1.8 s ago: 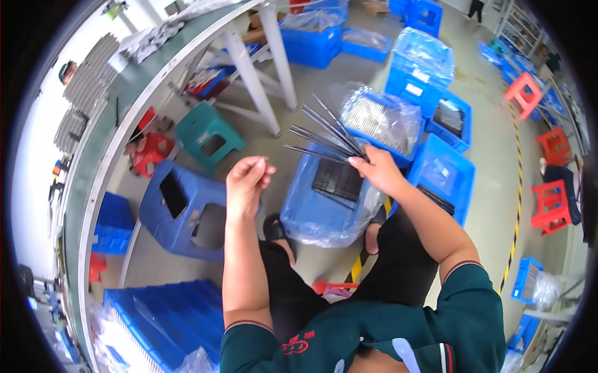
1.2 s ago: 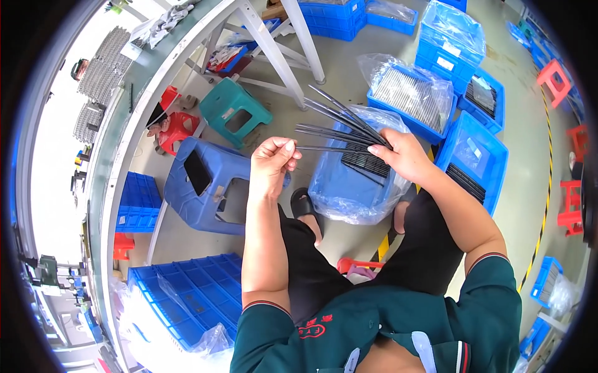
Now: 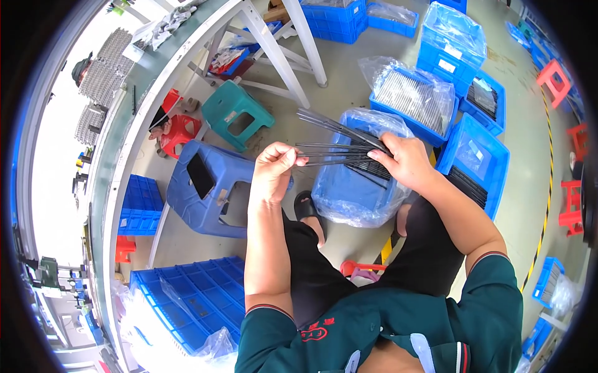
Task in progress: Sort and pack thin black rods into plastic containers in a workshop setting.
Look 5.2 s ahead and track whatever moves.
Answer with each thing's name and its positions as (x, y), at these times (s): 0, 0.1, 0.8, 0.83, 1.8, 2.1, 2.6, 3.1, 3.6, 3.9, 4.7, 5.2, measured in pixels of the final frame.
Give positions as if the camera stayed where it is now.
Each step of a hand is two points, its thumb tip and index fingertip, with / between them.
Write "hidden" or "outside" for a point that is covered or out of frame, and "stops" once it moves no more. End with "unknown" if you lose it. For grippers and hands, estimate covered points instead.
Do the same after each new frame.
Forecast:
bundle of thin black rods: (346, 145) (344, 149) (342, 153) (342, 154) (341, 157) (341, 157) (340, 163) (338, 171) (337, 172) (337, 174) (337, 179) (337, 187)
left hand: (291, 151)/(291, 151) (289, 155)/(291, 155) (289, 149)/(290, 149) (289, 150)/(291, 150) (283, 160)/(289, 158) (299, 159)/(300, 154) (281, 151)/(284, 150) (287, 158)/(288, 156) (279, 156)/(279, 152) (293, 164)/(293, 160) (295, 164)/(294, 161) (286, 155)/(288, 153)
right hand: (371, 155)/(388, 150) (372, 155)/(385, 149) (369, 157)/(384, 153) (368, 158)/(383, 153) (367, 162)/(378, 160) (364, 162)/(378, 160) (363, 167)/(368, 174) (362, 176)/(370, 182) (361, 175)/(368, 183) (360, 176)/(368, 184) (361, 182)/(373, 187) (362, 191)/(374, 194)

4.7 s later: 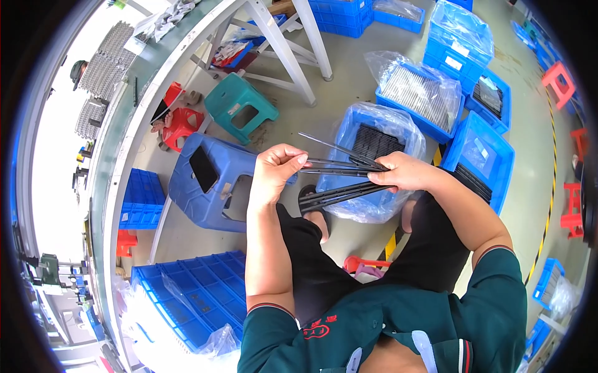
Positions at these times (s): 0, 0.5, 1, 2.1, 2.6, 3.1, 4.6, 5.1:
bundle of thin black rods: (346, 174) (345, 182) (347, 179) (463, 192) (464, 189) hidden hidden hidden
left hand: (303, 158)/(302, 154) (293, 148)/(295, 146) (302, 154)/(301, 150) (307, 146)/(309, 146) (311, 145)/(311, 146) (306, 153)/(308, 152) (283, 171)/(280, 166) (282, 172)/(281, 168)
right hand: (370, 177)/(381, 183) (370, 186)/(382, 190) (372, 188)/(383, 185) (470, 211)/(475, 208) (475, 203)/(475, 199) (471, 191)/(470, 188) (383, 181)/(384, 179) (371, 172)/(372, 173)

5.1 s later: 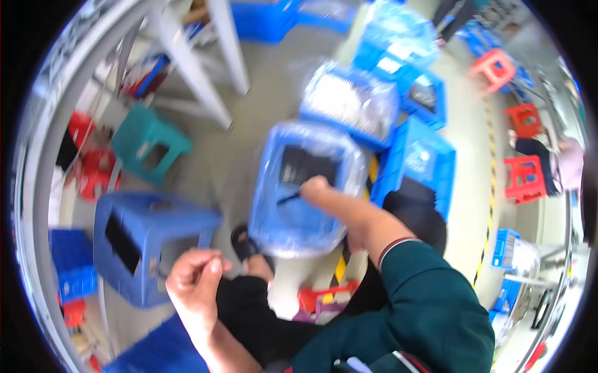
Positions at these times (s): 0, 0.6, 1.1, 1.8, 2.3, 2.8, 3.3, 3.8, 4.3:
bundle of thin black rods: (292, 197) (305, 191) (307, 191) (300, 160) (301, 186) (296, 194) (297, 200) (294, 195) (292, 203)
left hand: (217, 260)/(215, 255) (219, 249)/(219, 244) (222, 217)/(223, 214) (204, 205)/(206, 199) (218, 212)/(221, 208) (226, 217)/(228, 217) (220, 236)/(232, 231) (237, 223)/(238, 215) (221, 225)/(224, 219)
right hand: (310, 195)/(311, 194) (329, 219)/(332, 215) (305, 203)/(316, 212) (331, 188)/(339, 192) (333, 202)/(346, 196) (334, 209)/(345, 198) (331, 207)/(341, 196) (327, 206)/(338, 196) (327, 213)/(333, 204)

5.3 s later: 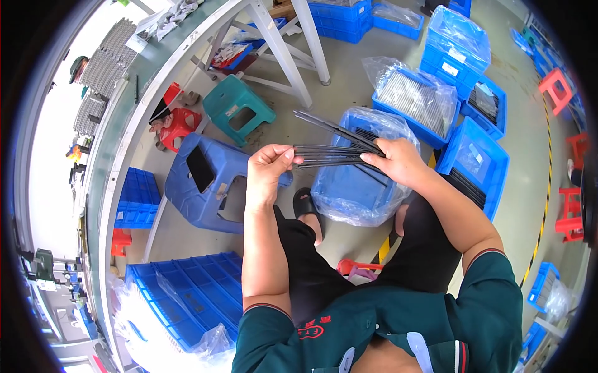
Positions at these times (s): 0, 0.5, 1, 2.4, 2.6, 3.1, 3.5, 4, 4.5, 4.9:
bundle of thin black rods: (340, 148) (340, 146) (340, 142) (335, 157) (338, 151) (340, 158) (333, 181) (335, 184) stops
left hand: (291, 150)/(293, 149) (288, 153)/(293, 152) (294, 150)/(299, 147) (284, 158)/(290, 153) (294, 152)/(296, 146) (279, 152)/(283, 148) (278, 150)/(282, 147) (285, 158)/(288, 155) (280, 157)/(282, 150) (292, 160)/(293, 153)
right hand: (364, 158)/(384, 159) (366, 156)/(383, 156) (366, 154)/(380, 154) (362, 164)/(379, 163) (361, 160)/(379, 162) (362, 163)/(373, 172) (360, 178)/(368, 193) stops

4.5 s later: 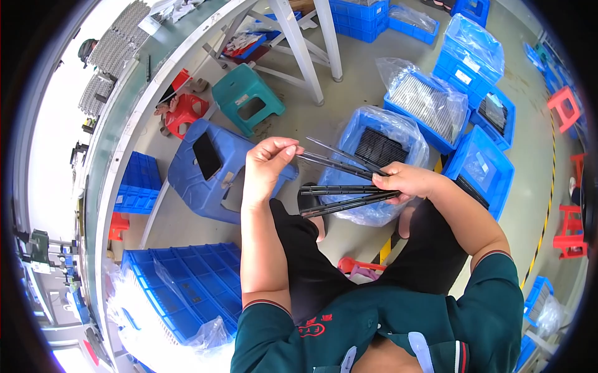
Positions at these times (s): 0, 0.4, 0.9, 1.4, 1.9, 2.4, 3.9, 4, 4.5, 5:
bundle of thin black rods: (347, 181) (347, 182) (344, 186) (349, 183) (474, 152) (465, 201) hidden hidden hidden hidden
left hand: (293, 149)/(295, 143) (305, 153)/(307, 146) (296, 143)/(299, 139) (311, 148)/(312, 144) (300, 132)/(303, 128) (314, 137)/(317, 135) (327, 142)/(329, 139) (328, 144)/(331, 141) (297, 158)/(301, 154) (293, 155)/(293, 154)
right hand: (371, 178)/(378, 194) (371, 180)/(378, 195) (369, 184)/(376, 198) (374, 192)/(389, 198) (486, 171)/(494, 170) (471, 220)/(479, 219) (477, 162)/(476, 158) (454, 138)/(454, 133) (387, 178)/(387, 169) (384, 178)/(385, 176)

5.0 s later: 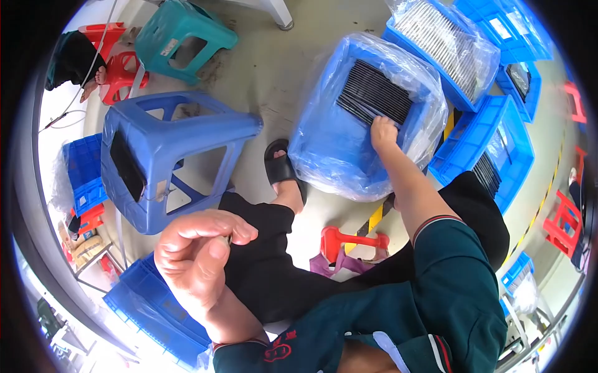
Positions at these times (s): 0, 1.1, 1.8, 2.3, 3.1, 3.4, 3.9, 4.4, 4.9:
bundle of thin black rods: (364, 111) (350, 121) (386, 116) (423, 54) (363, 134) (359, 131) (361, 144) (380, 164) (381, 134)
left hand: (221, 239)/(224, 224) (222, 221)/(223, 211) (241, 169)/(249, 152) (227, 151)/(232, 146) (237, 156)/(245, 152) (247, 164)/(251, 162) (259, 177)/(259, 169) (250, 233)/(251, 219) (292, 191)/(291, 174)
right hand: (379, 126)/(381, 123) (374, 149)/(378, 146) (379, 129)/(390, 140) (455, 161)/(438, 160) (412, 188)/(425, 176) (410, 188)/(423, 175) (411, 197)/(428, 179) (417, 201)/(427, 181) (414, 181)/(426, 161)

